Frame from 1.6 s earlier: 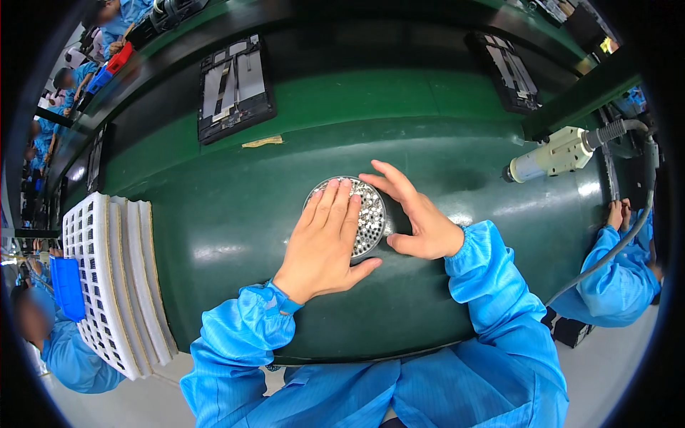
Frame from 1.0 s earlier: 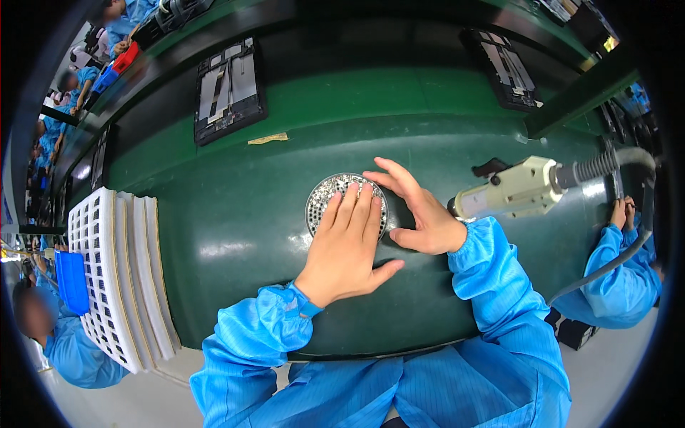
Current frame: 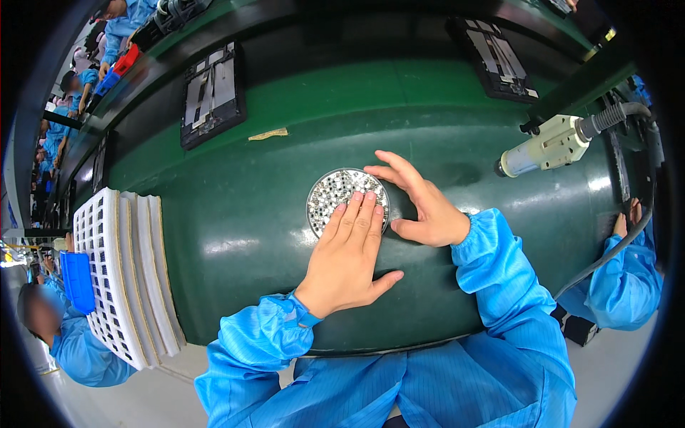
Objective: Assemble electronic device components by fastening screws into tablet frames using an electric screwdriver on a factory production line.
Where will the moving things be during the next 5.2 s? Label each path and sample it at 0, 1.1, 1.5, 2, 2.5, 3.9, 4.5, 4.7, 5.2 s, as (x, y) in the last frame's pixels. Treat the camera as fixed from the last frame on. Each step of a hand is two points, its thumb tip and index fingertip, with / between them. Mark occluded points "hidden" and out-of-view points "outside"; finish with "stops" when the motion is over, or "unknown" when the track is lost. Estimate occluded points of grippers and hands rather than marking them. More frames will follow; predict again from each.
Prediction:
round metal screw tray: (348, 207) (363, 201) (368, 205) (377, 220) (386, 216) (406, 219) (414, 217) (415, 215) (419, 210)
left hand: (396, 270)/(375, 205) (365, 268)/(394, 223) (375, 264)/(397, 212) (398, 276)/(400, 209) (414, 260)/(393, 197) (428, 266)/(435, 227) (432, 254)/(411, 207) (441, 258)/(429, 209) (401, 254)/(410, 219)
right hand: (398, 224)/(378, 153) (407, 221)/(395, 147) (417, 224)/(399, 152) (424, 237)/(404, 165) (432, 230)/(413, 158) (450, 229)/(441, 164) (451, 234)/(435, 171) (452, 235)/(435, 171) (418, 250)/(431, 176)

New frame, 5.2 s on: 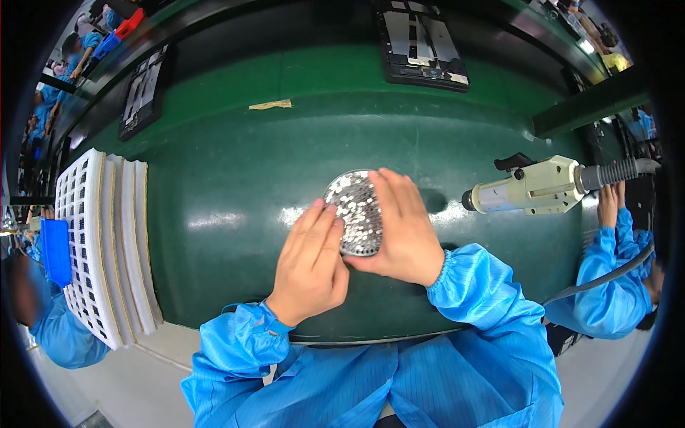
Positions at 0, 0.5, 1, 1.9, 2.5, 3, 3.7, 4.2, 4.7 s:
round metal screw tray: (355, 213) (370, 202) (384, 203) (392, 215) (392, 213) (380, 207) (375, 208) (378, 208) (386, 200)
left hand: (330, 259)/(341, 222) (350, 267)/(349, 223) (409, 284)/(397, 217) (384, 265)/(383, 217) (401, 249)/(380, 199) (415, 254)/(388, 193) (414, 281)/(409, 223) (400, 265)/(386, 203) (306, 214)/(301, 175)
right hand: (353, 255)/(371, 177) (367, 241)/(390, 166) (399, 245)/(404, 167) (401, 256)/(412, 181) (409, 258)/(419, 186) (411, 254)/(412, 181) (414, 251)/(411, 182) (412, 252)/(410, 183) (388, 243)/(398, 168)

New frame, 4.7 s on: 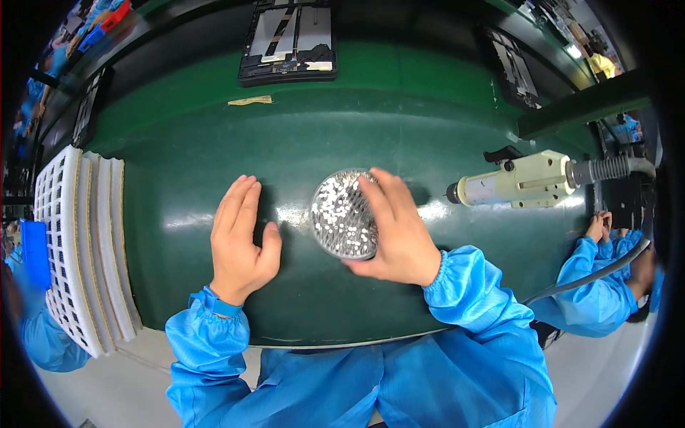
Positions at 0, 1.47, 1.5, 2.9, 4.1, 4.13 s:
round metal screw tray: (348, 214) (424, 236) (427, 236) (457, 197) stops
cream electric screwdriver: (514, 182) (514, 182) (514, 182) (548, 158) (544, 205) (543, 205)
black tablet frame with silver panel: (289, 41) (301, 44) (309, 45) (389, 174) (362, 165) (361, 166)
left hand: (264, 227)/(257, 186) (239, 85)/(263, 49) (238, 95)/(263, 57) (399, 248)/(408, 237) (388, 269)/(408, 257) (390, 269)/(409, 257)
right hand: (353, 257)/(362, 179) (415, 277)/(439, 192) (421, 278)/(444, 194) (527, 156)/(527, 131) (528, 224)/(535, 189) (528, 224)/(535, 190)

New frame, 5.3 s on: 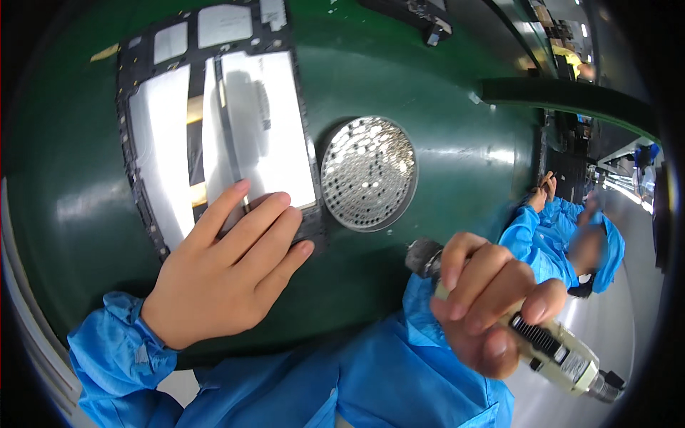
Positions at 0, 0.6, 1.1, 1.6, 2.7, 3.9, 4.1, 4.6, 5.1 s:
cream electric screwdriver: (519, 321) (445, 338) (444, 335) (536, 272) (512, 224) (418, 376) (399, 363) (392, 365) (486, 342)
black tablet frame with silver panel: (217, 134) (206, 150) (205, 150) (212, 135) (221, 123) (201, 143) stops
left hand: (270, 264)/(299, 247) (286, 266)/(302, 244) (283, 265)/(299, 244) (272, 268)/(300, 247) (265, 264)/(301, 248) (281, 264)/(281, 253) (283, 263)/(281, 253) (281, 261)/(279, 252) (285, 256)/(289, 242)
right hand: (492, 341)/(542, 299) (400, 342)/(439, 310) (381, 340)/(416, 306) (511, 282)/(544, 234) (475, 223)/(502, 186) (349, 374)/(388, 349) (338, 357)/(367, 333) (330, 351)/(355, 329) (429, 340)/(477, 302)

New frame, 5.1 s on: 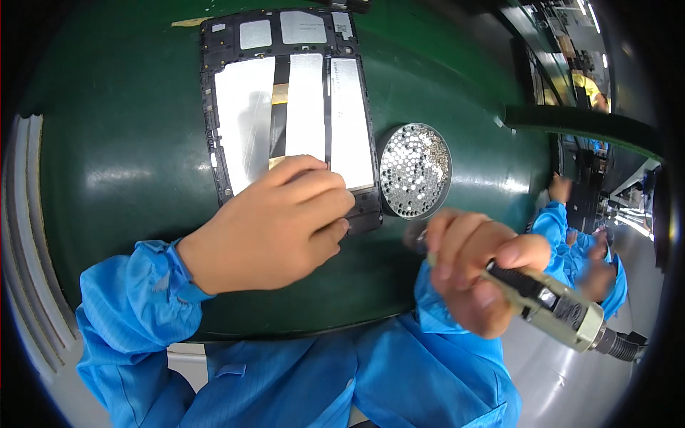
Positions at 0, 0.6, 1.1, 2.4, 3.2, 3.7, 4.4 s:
cream electric screwdriver: (519, 289) (544, 255) (551, 245) (553, 234) (544, 234) (541, 226) (544, 232)
black tablet frame with silver panel: (289, 118) (309, 120) (301, 123) outside stops
black tablet frame with silver panel: outside outside outside outside outside outside (235, 116)
left hand: (328, 242)/(336, 227) (317, 245)/(324, 234) (263, 253)/(290, 198) (378, 210)/(420, 114) (389, 189)/(455, 126) (180, 5)/outside (140, 221)/(142, 162)
right hand: (470, 299)/(510, 252) (515, 252)/(541, 213) (527, 234)/(550, 201) (532, 215)/(550, 195) (518, 214)/(539, 197) (517, 209)/(536, 193) (520, 216)/(539, 194)

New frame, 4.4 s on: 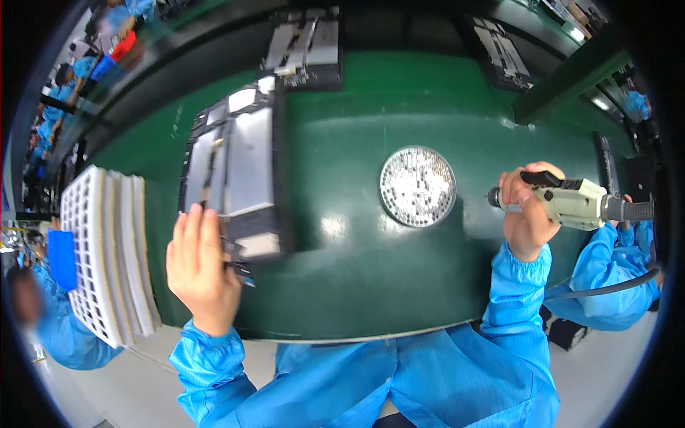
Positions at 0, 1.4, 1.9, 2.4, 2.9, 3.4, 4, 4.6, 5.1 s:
cream electric screwdriver: (557, 200) (541, 202) (514, 206) (505, 193) (505, 197) (438, 248) (422, 254) (506, 204) (505, 195)
black tablet frame with silver panel: (236, 174) (301, 190) (303, 184) (308, 183) (313, 184) (311, 188) (315, 192) (311, 185) (311, 185)
left hand: (212, 240)/(210, 205) (343, 280)/(347, 262) (336, 278)/(345, 264) (351, 277)/(372, 259) (362, 274)/(375, 259) (360, 277)/(372, 261) (366, 276)/(377, 260) (361, 276)/(373, 261) (361, 277)/(375, 262)
right hand: (523, 194)/(533, 162) (524, 202)/(529, 161) (487, 220)/(499, 176) (482, 206)/(492, 168) (481, 207)/(491, 169) (419, 279)/(432, 236) (402, 276)/(414, 239) (490, 215)/(502, 167) (479, 202)/(492, 161)

